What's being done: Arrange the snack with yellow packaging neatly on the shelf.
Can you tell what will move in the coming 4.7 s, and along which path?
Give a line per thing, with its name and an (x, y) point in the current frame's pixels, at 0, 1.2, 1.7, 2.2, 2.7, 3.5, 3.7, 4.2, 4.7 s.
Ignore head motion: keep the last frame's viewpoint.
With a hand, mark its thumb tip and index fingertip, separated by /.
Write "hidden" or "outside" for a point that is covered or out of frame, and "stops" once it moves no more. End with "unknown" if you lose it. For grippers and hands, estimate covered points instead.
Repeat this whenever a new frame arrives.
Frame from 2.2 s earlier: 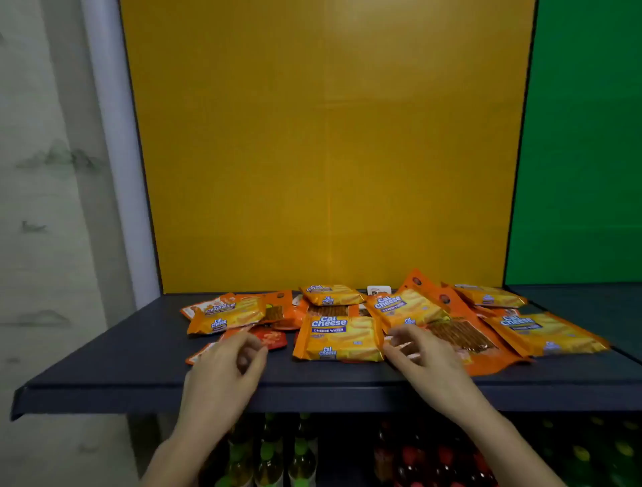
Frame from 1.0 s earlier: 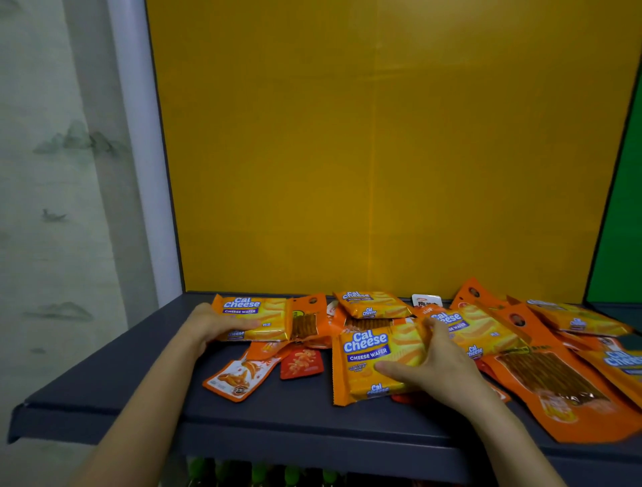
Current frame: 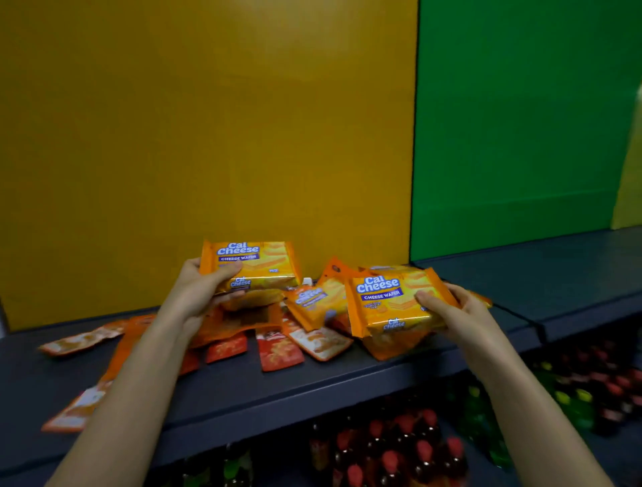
yellow Cal Cheese wafer pack: (249, 266) (479, 256) (464, 258) (458, 259) stops
yellow Cal Cheese wafer pack: (398, 301) (547, 276) (495, 277) (490, 275) stops
yellow Cal Cheese wafer pack: (319, 302) (319, 302) (319, 302) (319, 302) (319, 302) (324, 303) (325, 300) (328, 288) (397, 238)
yellow Cal Cheese wafer pack: (398, 272) (398, 272) (398, 272) (398, 272) (398, 272) (394, 273) (399, 272) (406, 267) (458, 225)
left hand: (242, 262)/(230, 257) (478, 249)/(459, 247) (455, 253)/(450, 257) (447, 249)/(433, 251) (377, 264)/(368, 270) (335, 294)/(287, 297) (337, 297)/(281, 291) (336, 293)/(322, 284) (398, 237)/(397, 231)
right hand: (414, 293)/(423, 283) (569, 262)/(565, 256) (521, 278)/(513, 263) (530, 264)/(507, 250) (464, 254)/(452, 248) (397, 269)/(408, 274) (401, 272)/(414, 276) (407, 267)/(412, 267) (464, 225)/(467, 229)

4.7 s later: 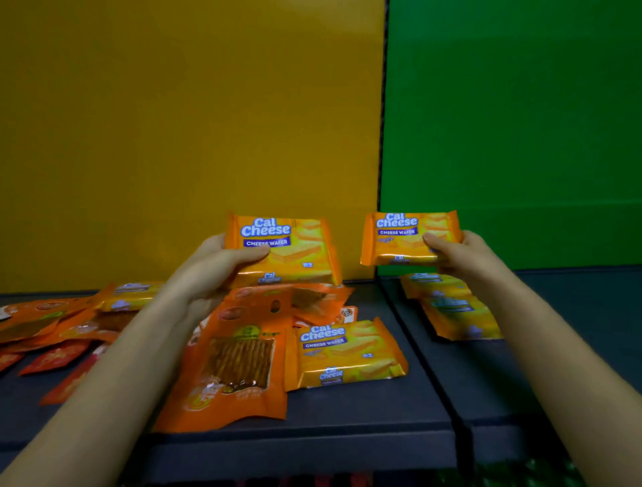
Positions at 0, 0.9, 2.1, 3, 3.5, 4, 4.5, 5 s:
yellow Cal Cheese wafer pack: (284, 251) (568, 361) (506, 366) stops
yellow Cal Cheese wafer pack: (411, 238) (571, 283) (524, 284) stops
yellow Cal Cheese wafer pack: (344, 353) (344, 353) (344, 353) (317, 345) (306, 262) (277, 288) (274, 292) (309, 290)
yellow Cal Cheese wafer pack: (132, 295) (132, 295) (132, 295) (132, 295) (161, 277) (156, 295) (173, 296) (168, 239)
left hand: (272, 250)/(274, 241) (541, 352)/(517, 333) (331, 329)/(318, 330) (133, 341)/(128, 343) (131, 268)/(110, 282) (137, 292)/(110, 290) (154, 291)/(127, 286) (150, 238)/(128, 222)
right hand: (421, 239)/(424, 246) (580, 279)/(583, 282) (500, 261)/(484, 256) (309, 339)/(362, 302) (310, 257)/(351, 244) (282, 282)/(316, 270) (279, 284)/(316, 272) (307, 281)/(349, 276)

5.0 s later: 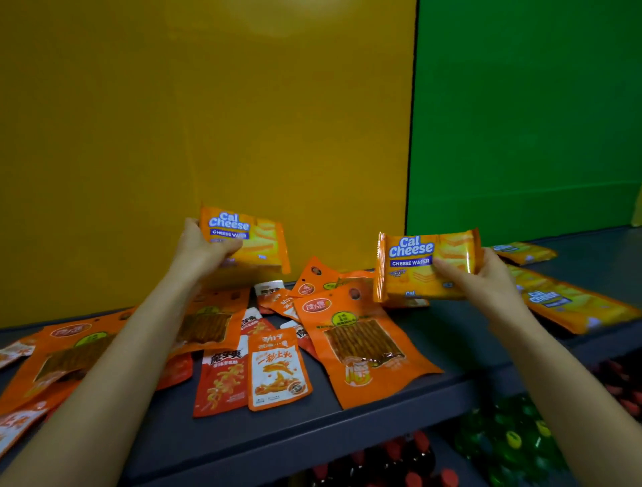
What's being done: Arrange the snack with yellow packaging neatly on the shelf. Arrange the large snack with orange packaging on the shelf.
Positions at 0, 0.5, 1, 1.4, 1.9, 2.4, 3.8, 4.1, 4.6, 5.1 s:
yellow Cal Cheese wafer pack: (428, 266) outside outside outside outside (637, 285) hidden hidden hidden hidden
yellow Cal Cheese wafer pack: (244, 240) (469, 258) (619, 269) (604, 257) (570, 261) (560, 263) hidden hidden hidden hidden
large orange snack-stick pouch: (359, 341) (359, 341) (359, 341) (359, 341) (359, 341) (359, 341) (359, 341) (359, 341) (352, 340) (362, 319)
left hand: (241, 239)/(215, 224) (465, 252)/(454, 243) (623, 269)/(625, 261) (623, 257)/(608, 252) (562, 262)/(579, 257) (569, 263)/(549, 259) (447, 486)/outside outside (235, 370)/(230, 370) (209, 313)/(170, 326)
right hand: (424, 259)/(445, 253) outside outside outside outside (637, 273)/(624, 271) (499, 344)/(467, 331) (432, 355)/(424, 341) (361, 356)/(367, 308) (370, 326)/(365, 298)

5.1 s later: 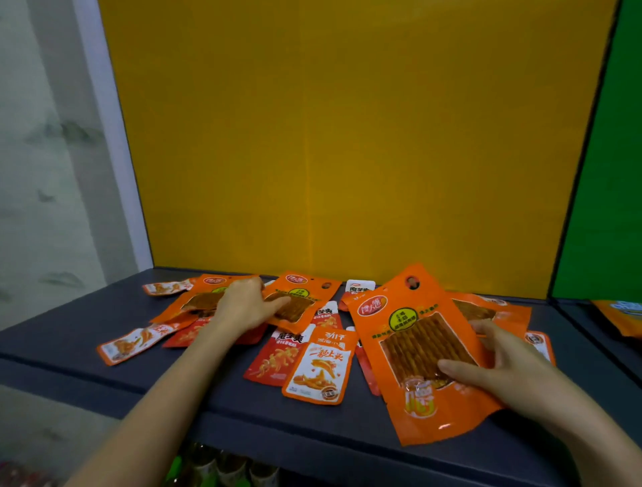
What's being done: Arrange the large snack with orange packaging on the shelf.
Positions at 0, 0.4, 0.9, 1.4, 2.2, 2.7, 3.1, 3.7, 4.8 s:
large orange snack-stick pouch: (424, 351) (433, 340) (450, 333) outside hidden hidden hidden outside outside
large orange snack-stick pouch: (293, 303) (285, 303) (292, 268) (404, 289) outside outside outside outside outside
left hand: (290, 295)/(262, 296) (300, 308)/(270, 305) (284, 266)/(269, 244) (393, 274)/(380, 254) outside outside outside outside outside
right hand: (430, 364)/(442, 328) (448, 344)/(456, 324) (454, 331)/(485, 331) outside unknown

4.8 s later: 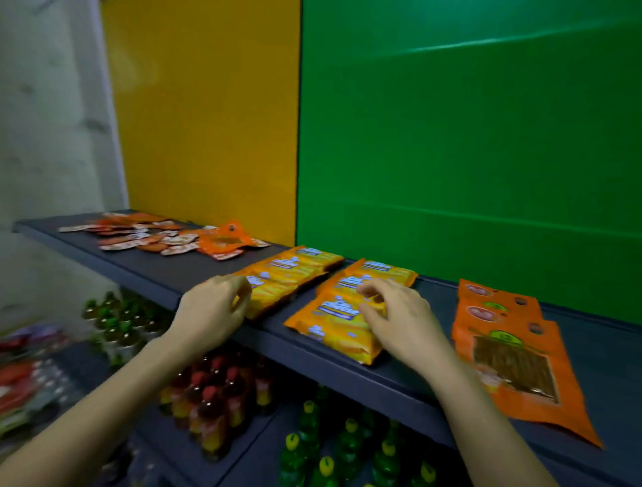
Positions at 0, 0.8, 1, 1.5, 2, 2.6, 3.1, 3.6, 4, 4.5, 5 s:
large orange snack-stick pouch: (226, 240) (226, 240) (226, 240) (218, 238) (237, 243) (187, 199) (174, 215) (190, 217) (207, 230) (267, 397) outside
large orange snack-stick pouch: (125, 219) (125, 219) (125, 219) (125, 219) (125, 219) (130, 217) (137, 220) (137, 187) (180, 202) (238, 266) (375, 325)
left hand: (248, 287)/(249, 287) (62, 259)/(67, 256) (60, 252)/(63, 252) (109, 229)/(113, 230) (126, 221)/(129, 222) (114, 205)/(116, 208) (127, 218)/(127, 218) (128, 185)/(134, 182) (173, 198)/(176, 192) (230, 258)/(239, 252) (357, 315)/(380, 307)
right hand: (359, 297)/(354, 284) (147, 257)/(156, 248) (155, 243)/(163, 240) (199, 231)/(224, 231) (222, 234)/(248, 234) (185, 188)/(186, 189) (174, 205)/(177, 206) (193, 209)/(194, 212) (208, 220)/(204, 221) (247, 397)/(264, 391) outside

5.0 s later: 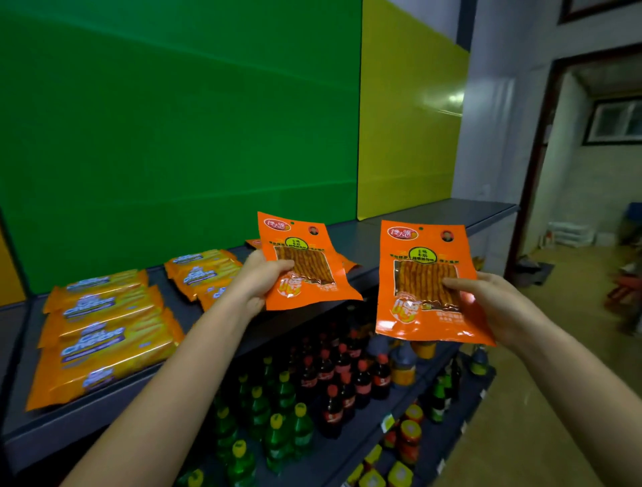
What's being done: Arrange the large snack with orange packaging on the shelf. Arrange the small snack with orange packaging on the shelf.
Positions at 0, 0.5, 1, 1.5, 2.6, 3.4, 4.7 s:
large orange snack-stick pouch: (426, 282) (432, 235) (403, 230) (390, 232) (394, 233) hidden hidden
large orange snack-stick pouch: (303, 263) (354, 225) (350, 227) (343, 227) (375, 216) hidden hidden
left hand: (293, 263)/(296, 253) (348, 233)/(347, 229) (346, 234)/(343, 230) (347, 233)/(336, 232) (302, 250)/(293, 252) outside unknown
right hand: (438, 279)/(437, 278) (441, 231)/(436, 230) (407, 227)/(400, 227) (390, 229)/(385, 230) (348, 228)/(336, 222) (79, 379)/(52, 375) outside

